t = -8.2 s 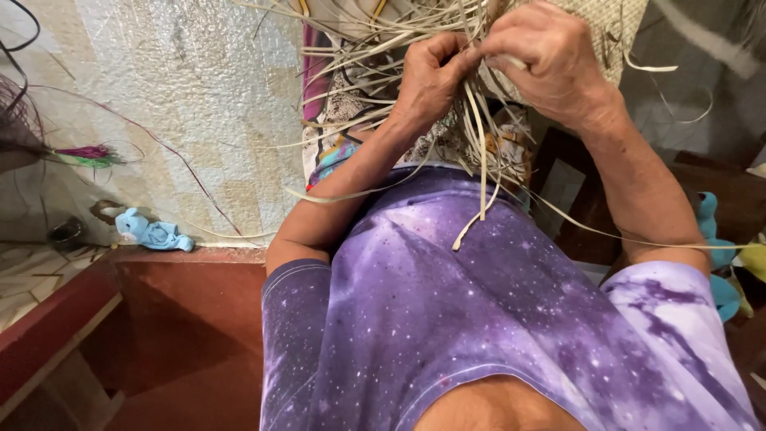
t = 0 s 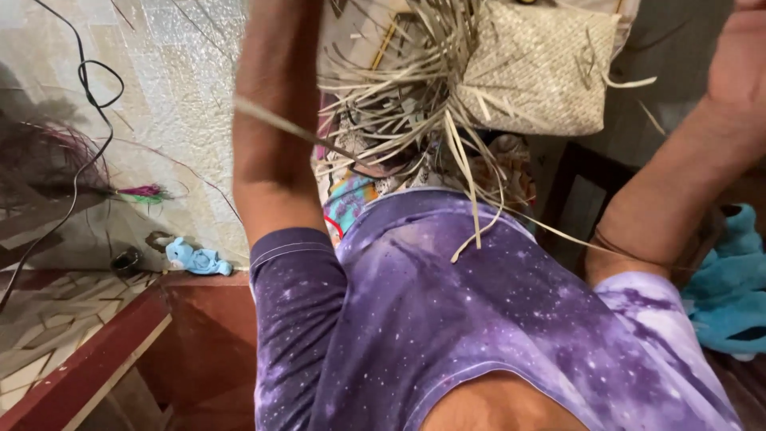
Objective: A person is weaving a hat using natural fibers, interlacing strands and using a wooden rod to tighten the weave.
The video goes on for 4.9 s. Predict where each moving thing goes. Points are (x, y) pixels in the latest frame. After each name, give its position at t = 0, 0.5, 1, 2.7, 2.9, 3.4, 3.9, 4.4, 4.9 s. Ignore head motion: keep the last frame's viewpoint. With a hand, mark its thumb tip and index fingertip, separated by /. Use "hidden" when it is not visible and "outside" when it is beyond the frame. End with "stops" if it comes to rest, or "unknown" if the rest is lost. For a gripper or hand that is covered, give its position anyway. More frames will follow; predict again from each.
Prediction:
flat wooden rod: hidden (346, 92) (423, 93) (308, 153) (330, 151) (290, 159) (303, 121) (390, 107) (380, 121)
long pale fiber strand: hidden (321, 91) (440, 102) (338, 183) (340, 200) (330, 156) (357, 123) (388, 85) (370, 99)

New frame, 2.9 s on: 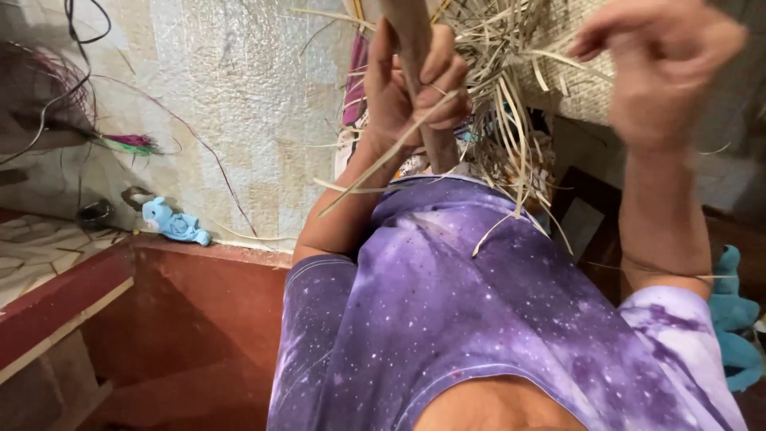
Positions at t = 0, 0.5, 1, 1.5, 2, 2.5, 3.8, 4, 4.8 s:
flat wooden rod: (419, 69) (390, 57) (389, 40) (479, 43) (457, 64) (495, 72) (412, 84) (474, 79) (504, 62)
long pale fiber strand: (405, 134) (406, 85) (441, 55) (479, 23) (452, 39) (477, 60) hidden hidden (500, 62)
left hand: (386, 24)/(424, 80) (340, 26)/(392, 75) outside/(417, 3) (497, 74)/(485, 60) (474, 45)/(468, 65) (506, 76)/(491, 90) (404, 103)/(401, 107) (497, 95)/(486, 86) (519, 73)/(503, 83)
right hand: (618, 7)/(582, 30) (493, 86)/(472, 77) outside/(744, 10) (521, 63)/(521, 67) (517, 58)/(522, 57) (515, 74)/(523, 85) unknown

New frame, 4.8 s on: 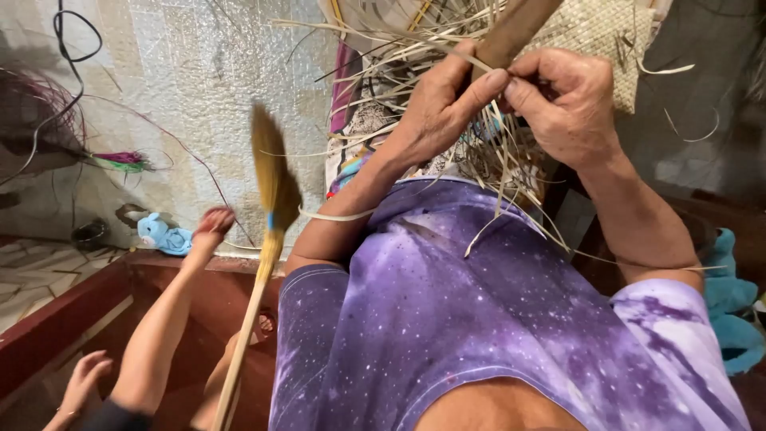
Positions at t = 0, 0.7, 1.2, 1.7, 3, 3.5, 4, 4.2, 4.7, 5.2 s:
flat wooden rod: (485, 66) (501, 98) (467, 114) (511, 62) (504, 76) (377, 72) (505, 69) (506, 64) hidden hidden
long pale fiber strand: (481, 65) (470, 90) (538, 48) (474, 65) (473, 65) (495, 42) (517, 17) (492, 15) (428, 8) (394, 87)
left hand: (499, 76)/(485, 86) (501, 122)/(492, 130) (464, 141)/(470, 143) (527, 73)/(492, 86) (501, 103)/(506, 111) (417, 127)/(400, 126) (503, 83)/(501, 66) (508, 60)/(493, 55) (416, 29)/(426, 22) (406, 51)/(420, 11)
right hand: (502, 77)/(505, 82) (600, 14)/(582, 35) (748, 15)/(756, 15) (561, 64)/(556, 59) (642, 4)/(617, 18) (732, 38)/(745, 40) (599, 43)/(597, 20) (577, 50)/(580, 7) unknown

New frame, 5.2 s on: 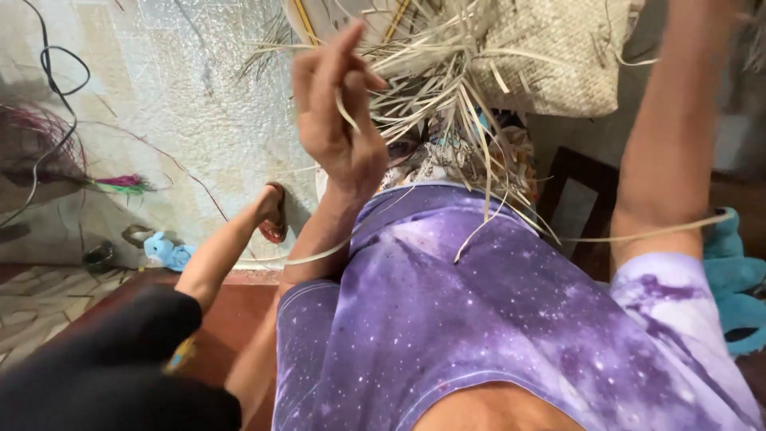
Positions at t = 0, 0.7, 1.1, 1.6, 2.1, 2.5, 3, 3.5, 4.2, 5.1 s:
partly woven straw hat: (536, 55) (536, 55) (536, 55) (536, 55) (538, 43) (541, 36) (536, 39) (536, 44) (534, 48) (532, 49)
long pale fiber strand: (345, 110) (442, 41) (404, 28) (375, 38) (421, 70) (428, 87) (417, 82) (423, 93) stops
left hand: (353, 73)/(359, 32) (362, 26)/outside (422, 32)/(427, 36) (398, 40)/(398, 42) (452, 73)/(447, 78) (465, 98)/(461, 104) (450, 88)/(447, 94) (468, 104)/(462, 109) stops
right hand: (720, 21)/(752, 28) (533, 65)/(534, 65) (553, 25)/(549, 50) (485, 86)/(483, 80) (494, 108)/(484, 115) (505, 62)/(498, 58) (486, 85)/(480, 91) (485, 45)/(475, 41) (485, 40)/(471, 40) (468, 47)/(468, 49)

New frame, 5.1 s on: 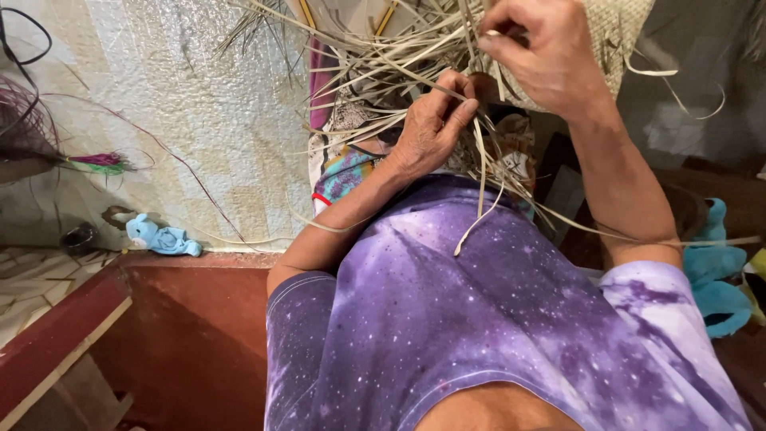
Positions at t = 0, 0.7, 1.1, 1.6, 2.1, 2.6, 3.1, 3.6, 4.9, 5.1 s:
partly woven straw hat: (557, 46) (562, 51) (564, 53) (562, 54) (564, 56) (565, 57) (562, 57) (561, 57) (569, 62) (571, 63)
left hand: (476, 102)/(469, 104) (473, 63)/(471, 60) (483, 56)/(477, 57) (482, 55)/(468, 44) (483, 56)/(479, 59) (493, 54)/(484, 54) (489, 59)/(483, 58) (486, 60)/(477, 60) (507, 68)/(497, 69) (516, 67)/(506, 68)
right hand: (480, 36)/(481, 38) (507, 85)/(513, 84) (502, 93)/(505, 95) (504, 95)/(505, 96) (507, 96)/(505, 94) (508, 97)/(505, 93) (501, 94)/(507, 95) (495, 84)/(504, 90) (514, 84)/(511, 66) (504, 75)/(507, 71)

